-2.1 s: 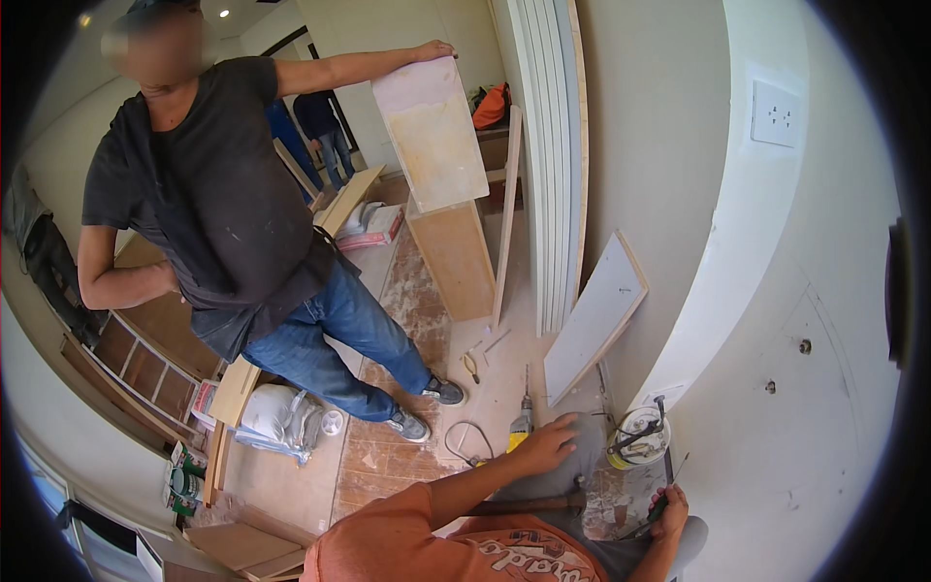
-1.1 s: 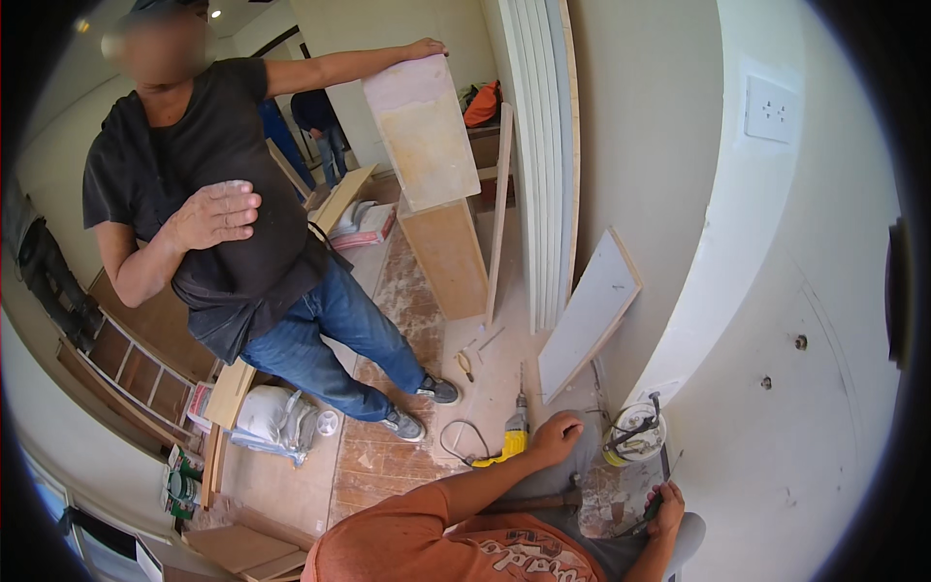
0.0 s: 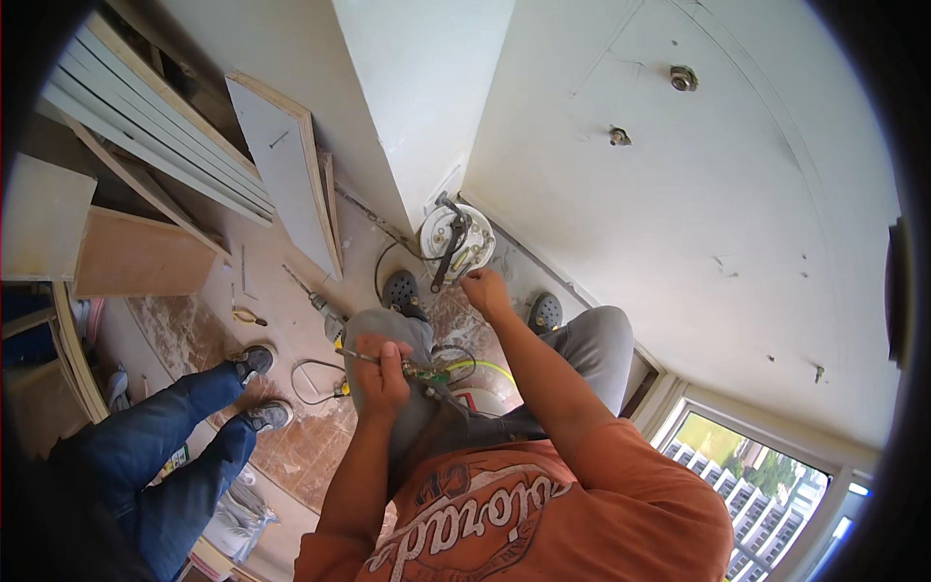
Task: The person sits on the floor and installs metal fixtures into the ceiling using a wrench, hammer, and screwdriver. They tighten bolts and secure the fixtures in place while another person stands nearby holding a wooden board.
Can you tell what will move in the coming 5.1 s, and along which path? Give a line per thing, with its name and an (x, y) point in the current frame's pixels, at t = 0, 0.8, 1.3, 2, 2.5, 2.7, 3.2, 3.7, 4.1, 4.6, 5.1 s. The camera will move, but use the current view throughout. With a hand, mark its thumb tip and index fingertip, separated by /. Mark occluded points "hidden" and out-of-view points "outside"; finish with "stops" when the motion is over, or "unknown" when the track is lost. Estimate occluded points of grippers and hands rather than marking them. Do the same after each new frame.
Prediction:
green-handled screwdriver: (400, 368) (389, 367) (384, 358) (466, 353) (432, 360) (423, 360) (416, 395) (518, 380) (542, 376) (497, 373) (449, 391)
brass anchor sleeve: hidden (475, 256) (482, 265) (506, 304) (519, 304) (509, 306) (603, 304) (631, 276) (613, 267) (674, 282) (752, 204)
brass anchor bolt: hidden hidden hidden (545, 296) (558, 301) (478, 313) (480, 398) (552, 436) (557, 440) (525, 429) (510, 426)
left hand: (384, 343)/(402, 356) (381, 348)/(391, 358) (353, 337)/(386, 343) (494, 350)/(464, 310) (486, 331)/(464, 300) (474, 329)/(446, 293) (458, 364)/(408, 293) (574, 395)/(530, 274) (580, 395)/(561, 282) (545, 390)/(521, 284) (517, 399)/(506, 380)
right hand: (461, 280)/(468, 274) (463, 262)/(470, 269) (469, 281)/(471, 253) (538, 311)/(535, 290) (538, 315)/(543, 287) (536, 316)/(558, 270) (622, 327)/(655, 283) (641, 302)/(665, 247) (630, 290)/(643, 237) (662, 297)/(696, 286) (733, 220)/(754, 225)

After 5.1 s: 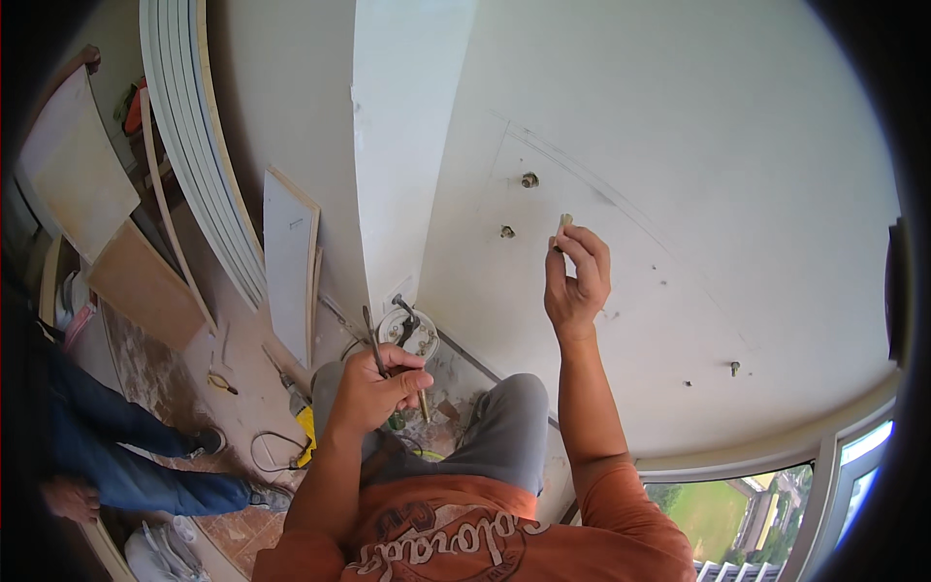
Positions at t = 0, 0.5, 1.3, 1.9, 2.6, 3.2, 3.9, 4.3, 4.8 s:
green-handled screwdriver: (381, 368) (387, 357) outside (363, 401) (329, 302) (339, 312) (424, 402) (426, 365) (511, 272)
brass anchor sleeve: (561, 230) (510, 257) (518, 245) (514, 248) (430, 328) (429, 332) (535, 242) (565, 222) (564, 236)
brass anchor bolt: (423, 403) (450, 371) (432, 416) (406, 473) (389, 297) (400, 308) (433, 439) (456, 397) (535, 271)
left hand: (426, 376)/(420, 367) (433, 357)/(428, 346) outside (414, 450)/(416, 420) (354, 264)/(353, 268) (374, 281)/(371, 286) (456, 410)/(457, 396) (462, 364)/(457, 360) (543, 251)/(540, 255)
right hand: (557, 247)/(560, 238) (502, 285)/(510, 272) (519, 255)/(531, 231) (516, 252)/(515, 237) (439, 342)/(426, 323) (440, 343)/(427, 325) (546, 242)/(535, 241) (574, 215)/(568, 221) (574, 232)/(565, 237)

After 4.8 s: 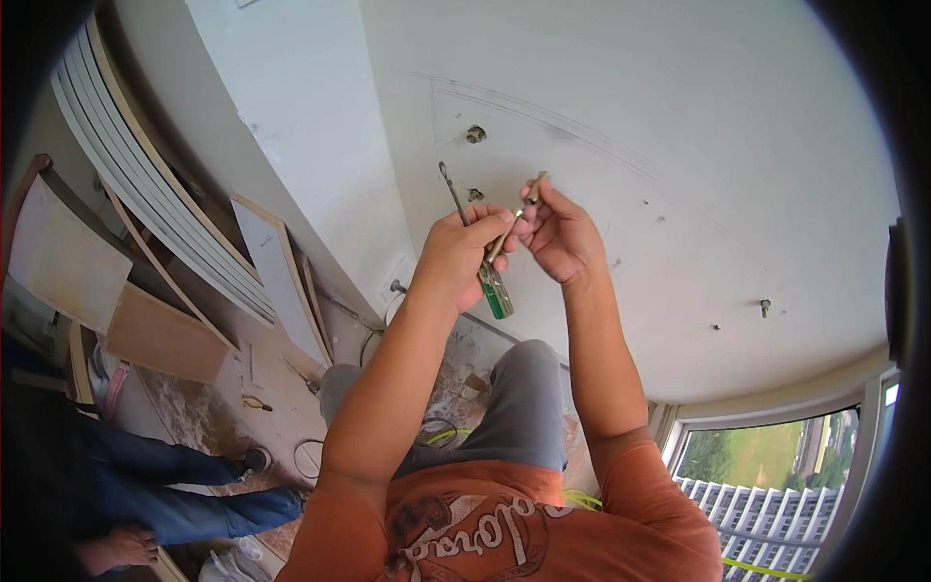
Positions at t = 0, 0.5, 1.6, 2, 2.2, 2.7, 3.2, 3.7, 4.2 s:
green-handled screwdriver: (476, 244) (396, 353) (343, 316) (368, 350) (369, 332) (372, 325) (369, 334) (375, 334) (382, 311)
brass anchor sleeve: (537, 188) (466, 266) (405, 332) (399, 305) (396, 296) (394, 284) (400, 280) (405, 285) (407, 274)
brass anchor bolt: (503, 237) (426, 336) (380, 321) (394, 285) (397, 281) (399, 267) (395, 308) (399, 310) (401, 296)
left hand: (507, 213)/(507, 217) (422, 334)/(425, 314) (368, 302)/(364, 293) (400, 343)/(390, 322) (401, 329)/(400, 317) (399, 320)/(396, 321) (398, 320)/(390, 318) (401, 326)/(400, 331) (408, 310)/(404, 317)
right hand: (547, 181)/(538, 189) (473, 269)/(464, 259) (417, 353)/(409, 335) (401, 325)/(395, 294) (393, 319)/(398, 266) (388, 302)/(390, 259) (397, 294)/(402, 252) (403, 295)/(408, 259) (403, 284)/(407, 255)

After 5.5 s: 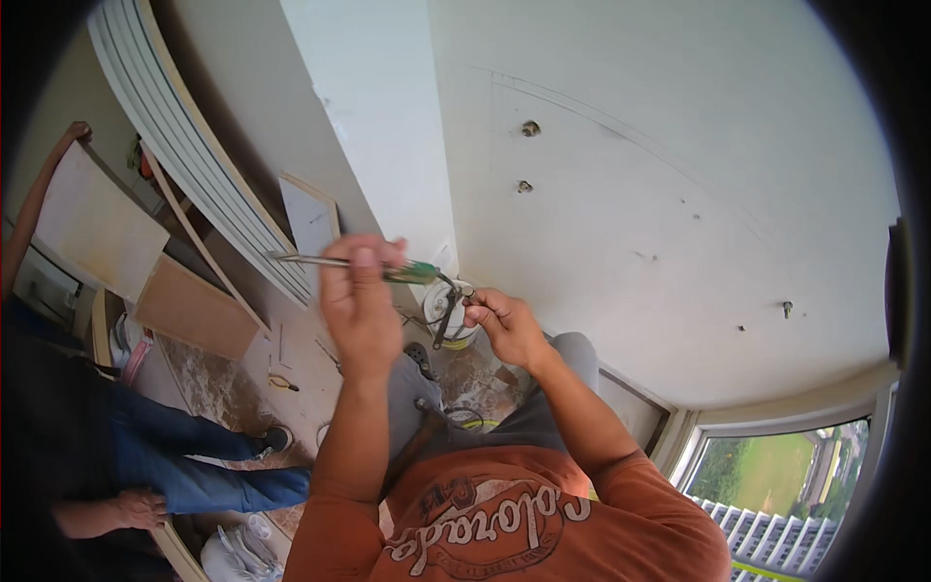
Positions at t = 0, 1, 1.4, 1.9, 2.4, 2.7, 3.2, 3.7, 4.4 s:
green-handled screwdriver: (364, 266) (436, 287) (427, 286) (454, 330) (378, 353) (377, 359) (375, 352) (412, 352) (511, 205)
brass anchor sleeve: (470, 301) (480, 313) (481, 321) (477, 315) (487, 310) (468, 323) hidden hidden hidden
left hand: (362, 251)/(371, 241) (397, 267)/(412, 258) (432, 271)/(445, 273) (462, 338)/(464, 302) (387, 350)/(380, 321) (386, 360)/(376, 333) (383, 353)/(374, 331) (414, 344)/(407, 327) (406, 482)/(384, 467)
right hand: (472, 299)/(470, 305) (475, 321)/(476, 322) (475, 328)/(475, 325) (477, 323)/(472, 325) (481, 318)/(483, 325) (461, 330)/(468, 335) (469, 333)/(472, 335) (413, 356)/(405, 362) (500, 208)/(504, 205)

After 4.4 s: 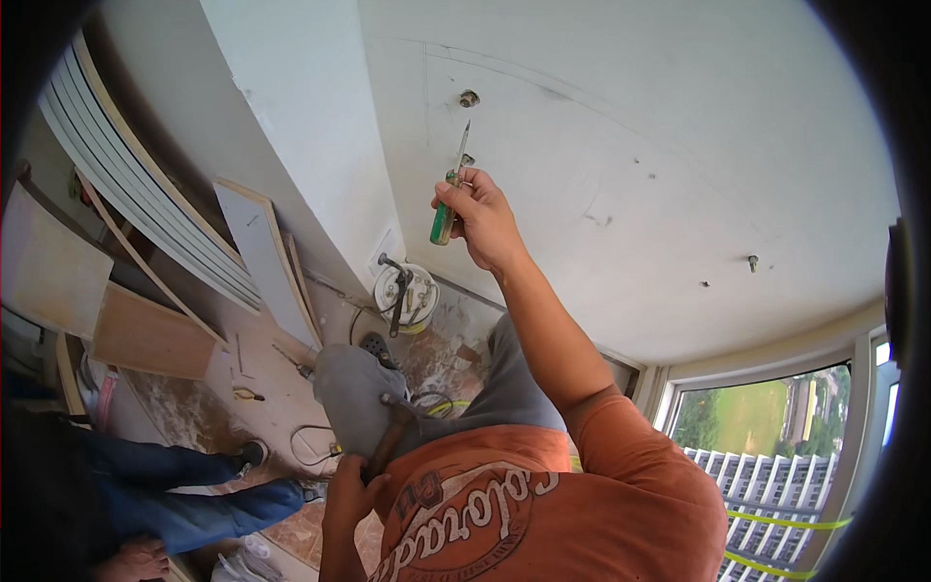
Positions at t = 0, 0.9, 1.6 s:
green-handled screwdriver: (452, 182) (460, 214) (443, 201)
wooden-handled claw hammer: (387, 444) (383, 412) (382, 334)
left hand: (388, 479)/(364, 468) (379, 439)/(375, 441) (410, 326)/(419, 336)
right hand: (441, 186)/(445, 183) (446, 209)/(454, 212) (432, 190)/(437, 199)

